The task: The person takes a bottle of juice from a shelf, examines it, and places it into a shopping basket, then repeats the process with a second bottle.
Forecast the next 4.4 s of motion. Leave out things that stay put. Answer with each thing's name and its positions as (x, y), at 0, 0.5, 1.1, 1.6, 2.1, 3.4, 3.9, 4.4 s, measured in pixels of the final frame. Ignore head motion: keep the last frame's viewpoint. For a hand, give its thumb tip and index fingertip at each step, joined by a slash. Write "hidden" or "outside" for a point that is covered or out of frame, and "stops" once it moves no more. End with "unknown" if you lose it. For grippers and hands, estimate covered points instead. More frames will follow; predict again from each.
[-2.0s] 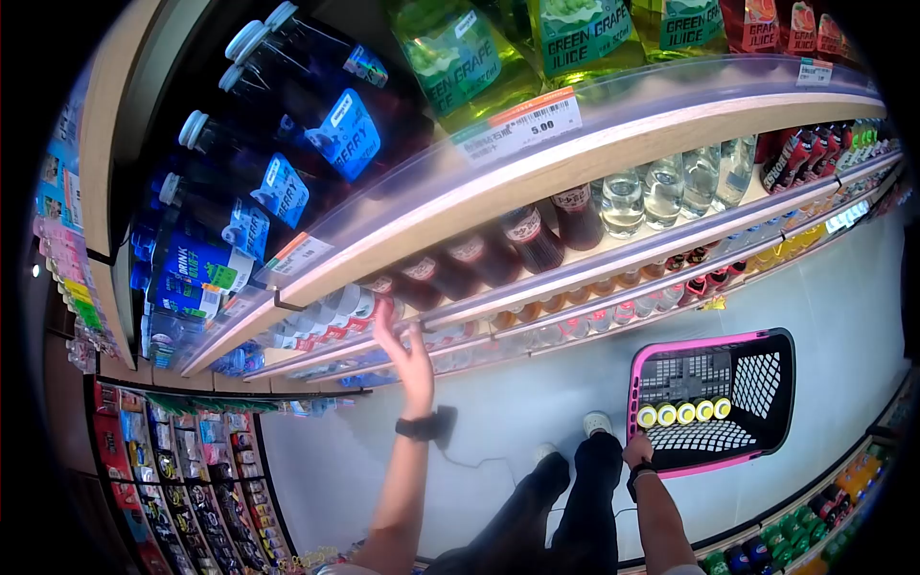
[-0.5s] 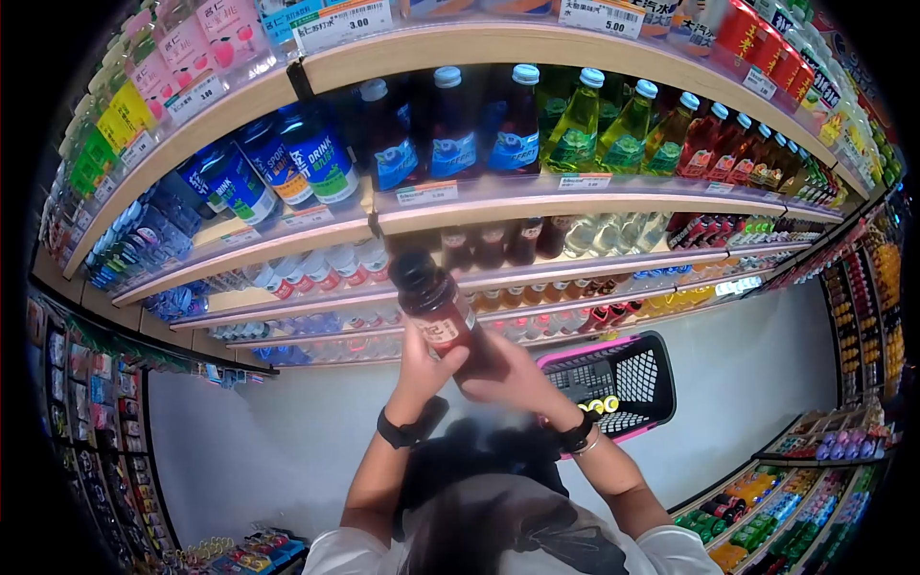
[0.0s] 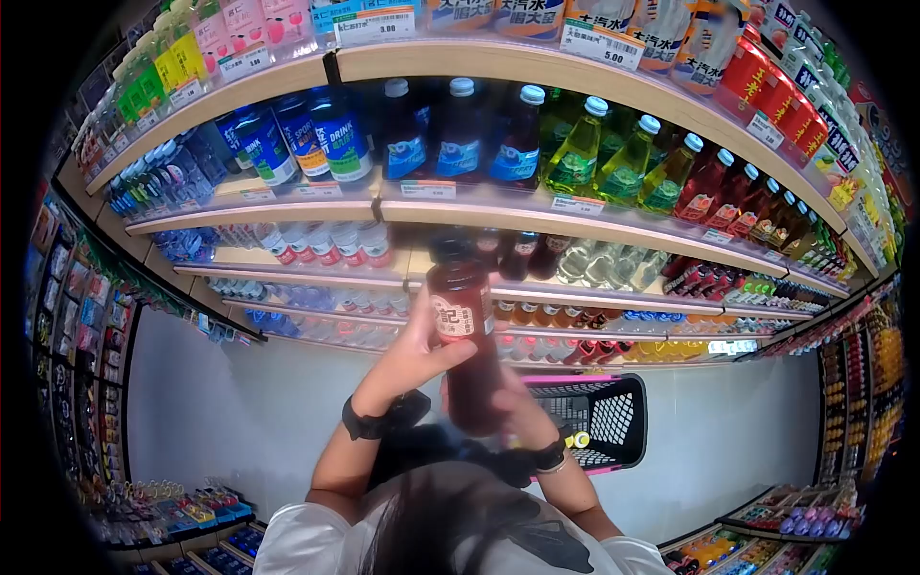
dark red juice bottle with black cap: (466, 336) (446, 326) (446, 319) (439, 338) (418, 349) (457, 357) (470, 370) (477, 368)
left hand: (472, 347)/(461, 271) (431, 348)/(432, 278) (425, 340)/(428, 277) (427, 350)/(438, 294) (385, 326)/(417, 296) (459, 381)/(461, 329) (462, 388)/(474, 342) (474, 384)/(475, 335)
right hand: (496, 397)/(458, 358) (446, 372)/(422, 335) (420, 379)/(431, 315) (418, 397)/(429, 334) (419, 390)/(420, 351) (444, 382)/(473, 343) (450, 399)/(479, 354) (457, 394)/(498, 370)

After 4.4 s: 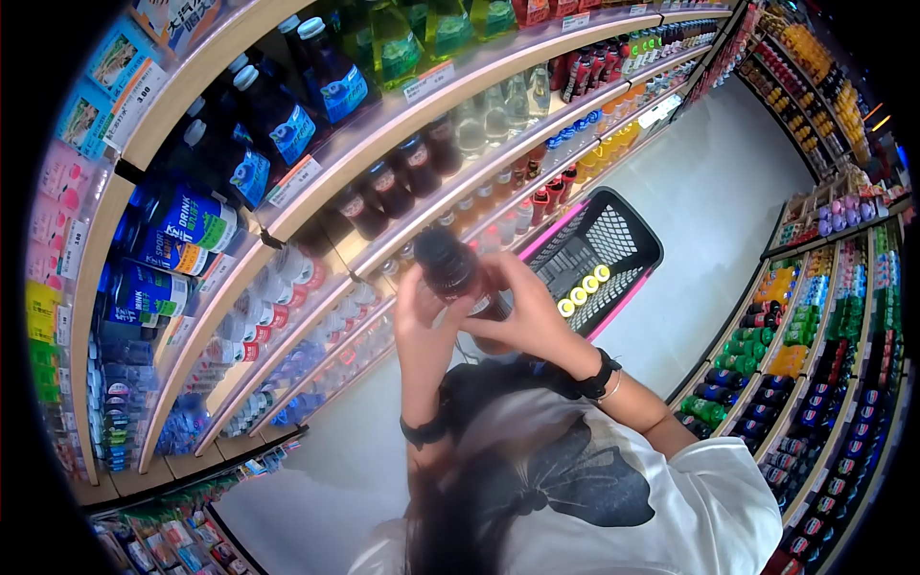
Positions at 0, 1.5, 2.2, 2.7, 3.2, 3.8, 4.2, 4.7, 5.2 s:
dark red juice bottle with black cap: (463, 285) (570, 265) (545, 305) (553, 299) (560, 266) hidden hidden hidden hidden
dark red juice bottle with black cap: (361, 214) (361, 214) (361, 214) (361, 214) (361, 214) (361, 214) (358, 214) (366, 247) (385, 189)
left hand: (472, 299)/(434, 257) (571, 267)/(571, 265) (547, 306)/(544, 306) (557, 292)/(552, 293) (526, 259)/(532, 255) (292, 271)/(292, 254) (366, 211)/(342, 206) (373, 266)/(338, 232) (424, 276)/(354, 214)
right hand: (466, 321)/(480, 268) (571, 263)/(578, 259) (546, 304)/(551, 297) (558, 303)/(557, 302) (580, 285)/(579, 300) (413, 206)/(406, 211) (372, 222)/(366, 197) (375, 277)/(358, 227) (370, 193)/(370, 155)

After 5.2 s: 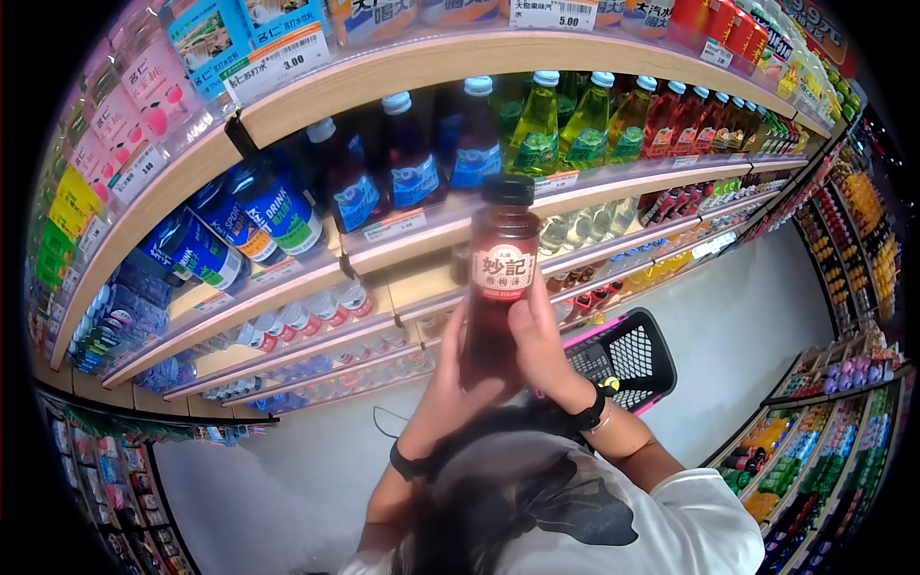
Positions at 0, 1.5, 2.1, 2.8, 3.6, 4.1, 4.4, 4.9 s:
dark red juice bottle with black cap: (497, 287) (492, 286) (498, 275) (513, 293) (496, 281) (501, 305) (512, 322) (527, 299)
left hand: (507, 381)/(462, 300) (466, 345)/(506, 321) (468, 337)/(496, 309) (465, 332)/(524, 326) (502, 347)/(479, 289) (494, 330)/(487, 295) (490, 314)/(511, 300) (522, 359)/(512, 293)
right hand: (506, 306)/(503, 257) (540, 311)/(474, 266) (515, 324)/(504, 247) (554, 289)/(511, 241) (493, 332)/(509, 266) (521, 328)/(531, 272) (537, 352)/(508, 331) (537, 364)/(541, 306)

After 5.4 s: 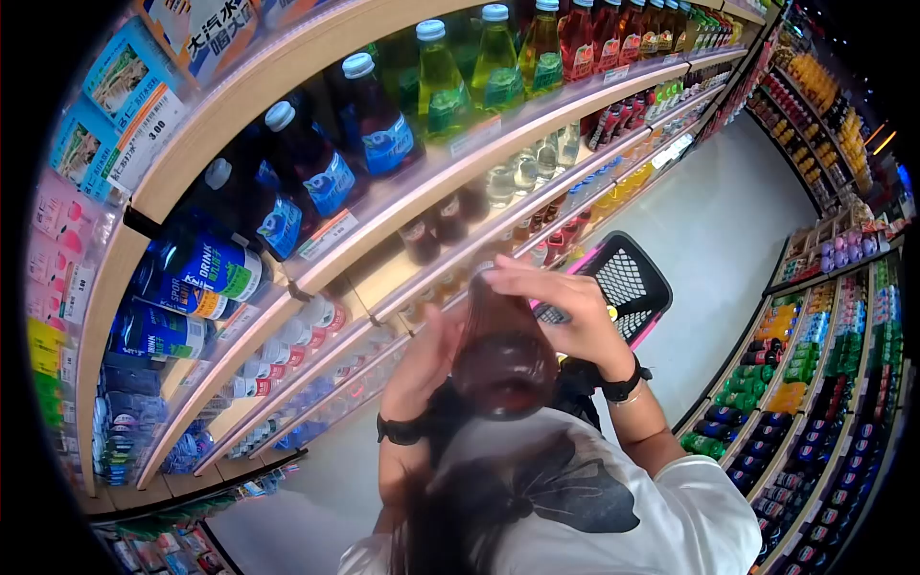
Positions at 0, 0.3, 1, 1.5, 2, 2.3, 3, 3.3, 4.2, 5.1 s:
dark red juice bottle with black cap: (500, 345) (509, 323) (646, 274) (586, 317) (561, 339) (566, 336) (566, 335) (566, 335) (566, 335) hidden
left hand: (433, 304)/(484, 299) (475, 303)/(501, 291) (644, 281)/(652, 248) (599, 302)/(596, 305) (569, 332)/(570, 330) (578, 319)/(573, 318) (622, 255)/(611, 239) (593, 363)/(582, 352) (555, 454)/(546, 445) (524, 438)/(514, 381)
right hand: (519, 315)/(501, 286) (550, 321)/(500, 295) (663, 271)/(679, 252) (592, 307)/(601, 304) (572, 329)/(579, 325) (570, 332)/(580, 330) (595, 356)/(592, 359) (583, 376)/(582, 376) (565, 376)/(564, 369) (576, 364)/(574, 357)

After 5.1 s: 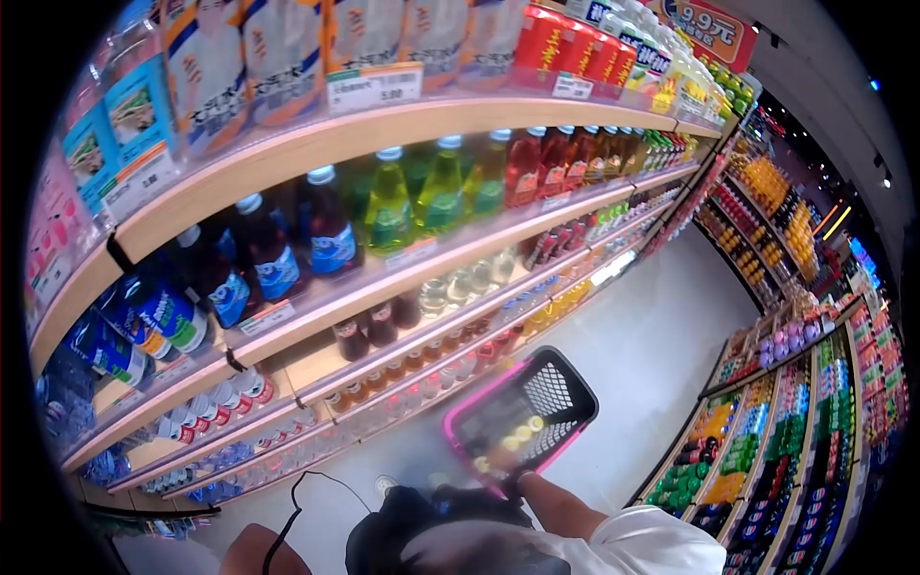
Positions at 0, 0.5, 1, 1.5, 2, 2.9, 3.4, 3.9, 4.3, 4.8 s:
dark red juice bottle with black cap: (351, 339) (351, 339) (351, 339) (352, 336) (344, 364) (366, 349) (319, 318) (326, 314) (382, 393) (401, 376)
right hand: (492, 469)/(491, 463) (416, 406)/(416, 402) unknown

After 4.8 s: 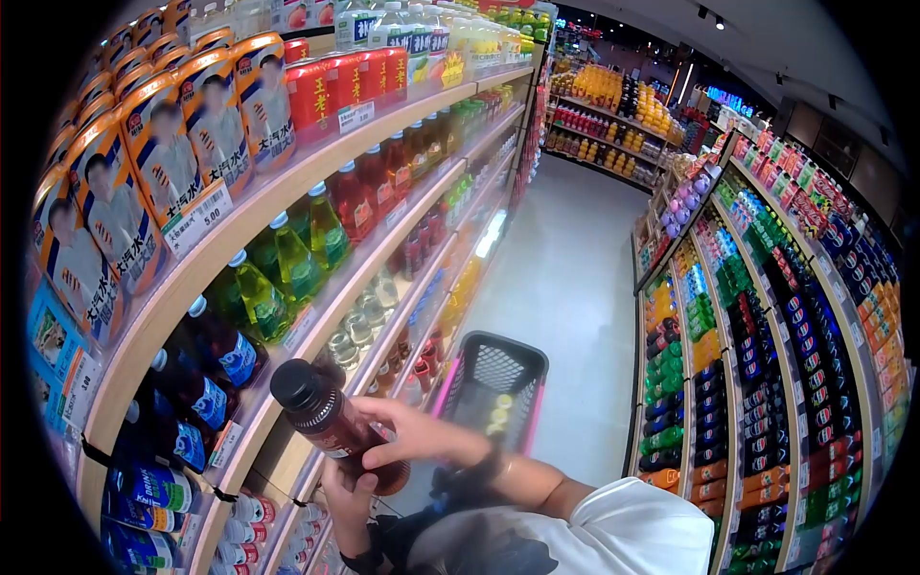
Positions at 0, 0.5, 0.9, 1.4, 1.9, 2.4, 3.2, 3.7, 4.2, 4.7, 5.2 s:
dark red juice bottle with black cap: (342, 428) (301, 423) (275, 459) (316, 469) (326, 467) (320, 473) (313, 511) (314, 526) (366, 472) (437, 394) (481, 420)
left hand: (369, 478)/(352, 436) (348, 492)/(292, 460) (319, 522)/(270, 506) (309, 525)/(315, 491) (330, 524)/(339, 485) (325, 539)/(315, 488) (322, 561)/(302, 516) (332, 550)/(310, 527) (362, 480)/(346, 461) (434, 376)/(442, 386) (492, 410)/(480, 405)
right hand: (363, 464)/(330, 416) (313, 472)/(286, 436) (296, 490)/(271, 480) (320, 494)/(286, 459) (335, 500)/(300, 467) (336, 519)/(300, 462) (335, 547)/(301, 507) (341, 560)/(296, 517) (393, 494)/(375, 450) (467, 390)/(466, 363) (477, 425)/(497, 408)

